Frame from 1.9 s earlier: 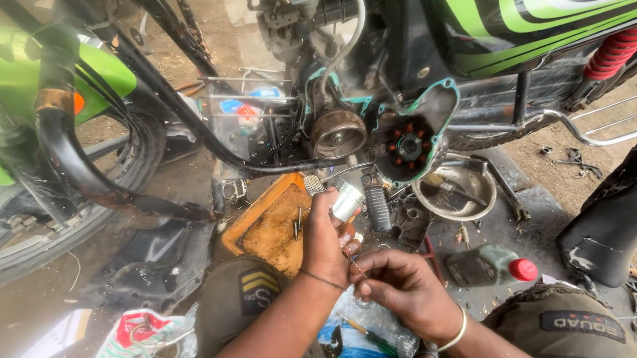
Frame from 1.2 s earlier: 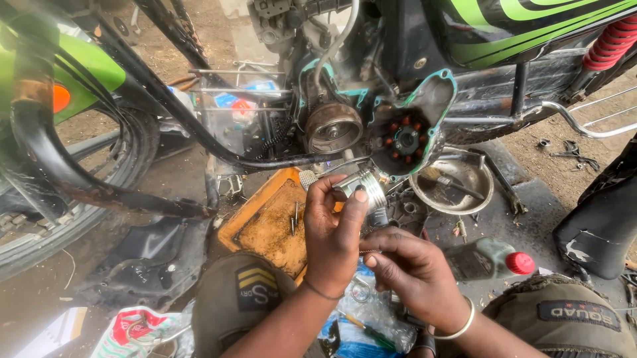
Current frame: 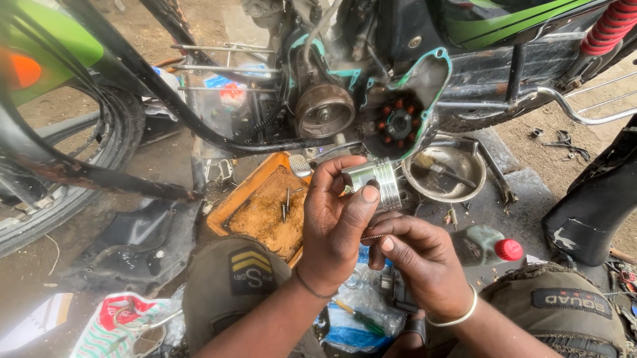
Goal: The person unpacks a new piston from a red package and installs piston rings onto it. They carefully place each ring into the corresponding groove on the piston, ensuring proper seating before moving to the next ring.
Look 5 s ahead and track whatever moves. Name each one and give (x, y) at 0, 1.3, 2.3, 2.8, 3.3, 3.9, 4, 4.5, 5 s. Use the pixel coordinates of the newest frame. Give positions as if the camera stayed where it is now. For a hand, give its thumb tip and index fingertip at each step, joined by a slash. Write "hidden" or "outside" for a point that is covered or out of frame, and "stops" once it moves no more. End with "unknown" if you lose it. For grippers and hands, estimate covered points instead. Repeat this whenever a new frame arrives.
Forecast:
silver piston: (373, 186) (387, 202) (382, 184) (389, 193) (384, 187) (392, 191) stops
wavy brass expander ring: (373, 237) (434, 195) (451, 182) (446, 195) (436, 208) (438, 216) (437, 217) (432, 214) (427, 218)
left hand: (368, 195)/(361, 161) (422, 224)/(381, 176) (404, 207)/(369, 162) (401, 207)/(368, 160) (413, 211)/(355, 151) (421, 214)/(354, 152) stops
right hand: (386, 242)/(372, 235) (436, 213)/(436, 200) (460, 216)/(457, 200) (436, 225)/(448, 214) (432, 232)/(434, 222) (417, 237)/(420, 227) (417, 237)/(422, 227) (416, 239)/(423, 230) (417, 241)/(420, 232)

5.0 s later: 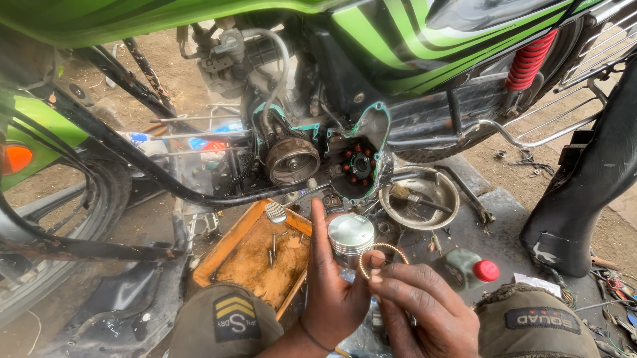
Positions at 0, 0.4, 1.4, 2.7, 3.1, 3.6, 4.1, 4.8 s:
silver piston: (350, 238) (349, 239) (367, 260) (357, 262) (357, 260) (361, 260) (366, 259) (366, 258)
wavy brass expander ring: (384, 265) (378, 269) (387, 290) (372, 262) (374, 263) (377, 275) (375, 277) (373, 279)
left hand: (377, 258)/(314, 202) (369, 257)/(317, 202) (379, 281)/(362, 218) (375, 275)/(359, 220) (376, 272)/(360, 222) (370, 276)/(362, 219) (357, 264)/(373, 225) (359, 263)/(376, 225)
right hand: (378, 287)/(378, 279) (377, 288)/(381, 278) (399, 271)/(404, 261) (420, 291)/(390, 259) (405, 299)/(386, 262) (401, 298)/(385, 284) stops

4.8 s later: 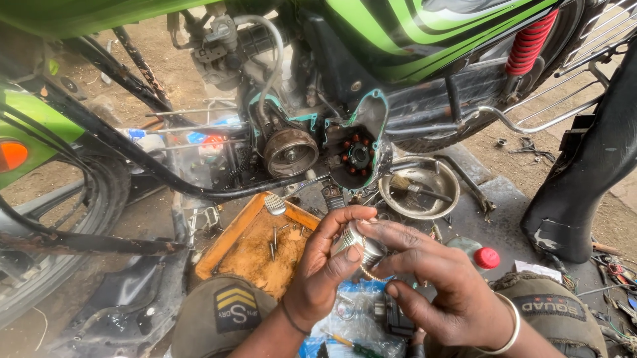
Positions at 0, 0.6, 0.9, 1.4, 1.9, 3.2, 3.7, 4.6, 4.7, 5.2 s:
silver piston: (359, 246) (361, 241) (361, 242) (357, 239) (346, 252) (356, 240) (355, 237) (364, 235) (363, 234) (360, 240)
wavy brass expander ring: (367, 266) (366, 249) (362, 247) hidden hidden hidden hidden hidden hidden hidden
left hand: (352, 251)/(370, 213) (361, 251)/(369, 206) (368, 257)/(370, 207) (351, 247)/(364, 199) (329, 245)/(360, 207) (384, 249)/(348, 219) (382, 248)/(356, 215) (362, 237)/(365, 197) (358, 234)/(363, 194) (350, 244)/(363, 195)
right hand: (394, 289)/(379, 275) (386, 283)/(386, 256) (392, 267)/(388, 246) (385, 260)/(386, 236) (373, 266)/(376, 255) (381, 255)/(380, 238) (395, 250)/(383, 240) (387, 251)/(384, 227) (388, 251)/(386, 222) (378, 262)/(375, 220)

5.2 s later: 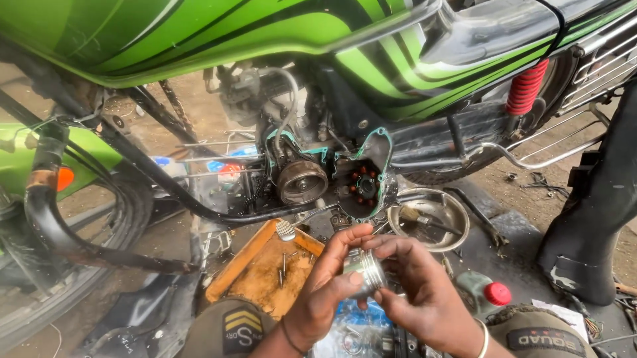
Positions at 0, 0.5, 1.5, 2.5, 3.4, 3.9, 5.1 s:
silver piston: (362, 272) (357, 275) (358, 278) (365, 280) (327, 242) (298, 226) (290, 226)
left hand: (351, 276)/(366, 229) (346, 272)/(363, 229) (352, 280)/(346, 219) (353, 266)/(343, 222) (321, 238)/(326, 216) (301, 225)/(302, 204) (295, 221)/(298, 204)
right hand: (379, 295)/(377, 254) (371, 302)/(366, 260) (370, 303)/(358, 256) (377, 304)/(361, 254) (356, 250)/(344, 235) (351, 323)/(349, 319) (364, 322)/(366, 322)

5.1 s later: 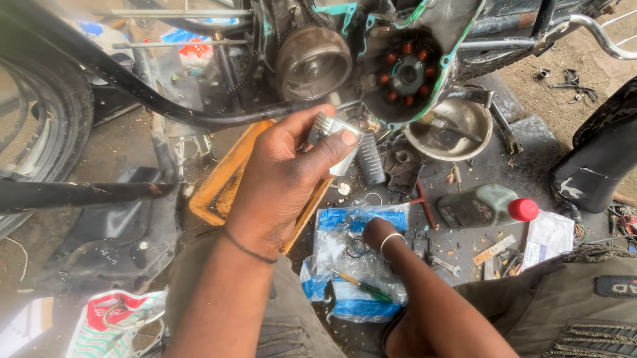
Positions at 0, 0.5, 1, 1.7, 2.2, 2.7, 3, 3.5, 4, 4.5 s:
silver piston: (333, 143) (344, 150) (338, 149) (394, 164) (391, 160) (410, 169) (429, 167) (427, 162) (447, 161) (450, 159)
thin steel piston ring: hidden hidden hidden (472, 199) (409, 208) (415, 280) (439, 279) (500, 200) (494, 194) (500, 192)
left hand: (350, 138)/(340, 109) (357, 144)/(349, 116) (350, 142)/(340, 119) (393, 162)/(391, 123) (379, 151)/(381, 151) (405, 155)/(406, 137) (426, 167)/(420, 127) (429, 170)/(409, 121) (475, 209)/(412, 125) (485, 212)/(412, 126)
right hand: (368, 240)/(369, 239) (368, 237)/(366, 238) (365, 236)/(362, 231) (485, 207)/(485, 196) (424, 220)/(413, 210) (433, 293)/(422, 286) (468, 285)/(457, 280) (511, 245)/(515, 231) (483, 238)/(497, 213) (486, 239)/(500, 210)

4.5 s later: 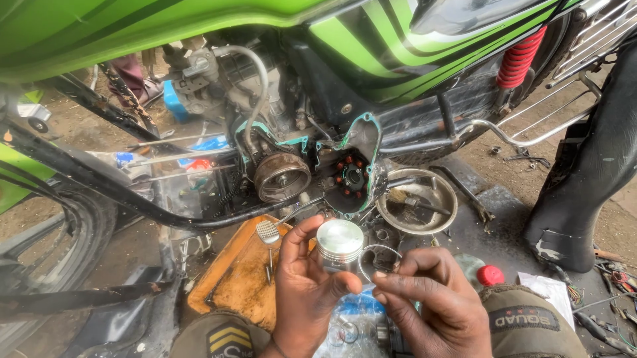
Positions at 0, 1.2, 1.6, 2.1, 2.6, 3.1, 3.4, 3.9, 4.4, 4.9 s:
silver piston: (339, 245) (341, 245) (345, 248) (344, 245) (346, 245) (344, 245) (342, 245) (347, 256) (353, 275) (355, 270)
thin steel piston ring: (380, 265) (377, 265) (379, 267) (382, 266) (385, 267) (382, 268) (382, 269) (389, 278) (379, 273) (363, 263)
left hand: (352, 282)/(322, 221) (345, 274)/(325, 224) (350, 274)/(329, 224) (355, 279)/(324, 222) (354, 283)/(325, 222) (354, 280)/(324, 224) (354, 284)/(319, 224) (338, 295)/(330, 225) (337, 284)/(345, 237) (334, 259)/(344, 238)
right hand: (378, 302)/(377, 279) (371, 301)/(372, 280) (375, 303)/(375, 280) (376, 304)/(380, 285) (376, 306)/(381, 287) (368, 300)/(377, 283) (365, 300)/(372, 285) (379, 315)/(384, 307) (402, 294)/(396, 293) (393, 279)/(383, 270)

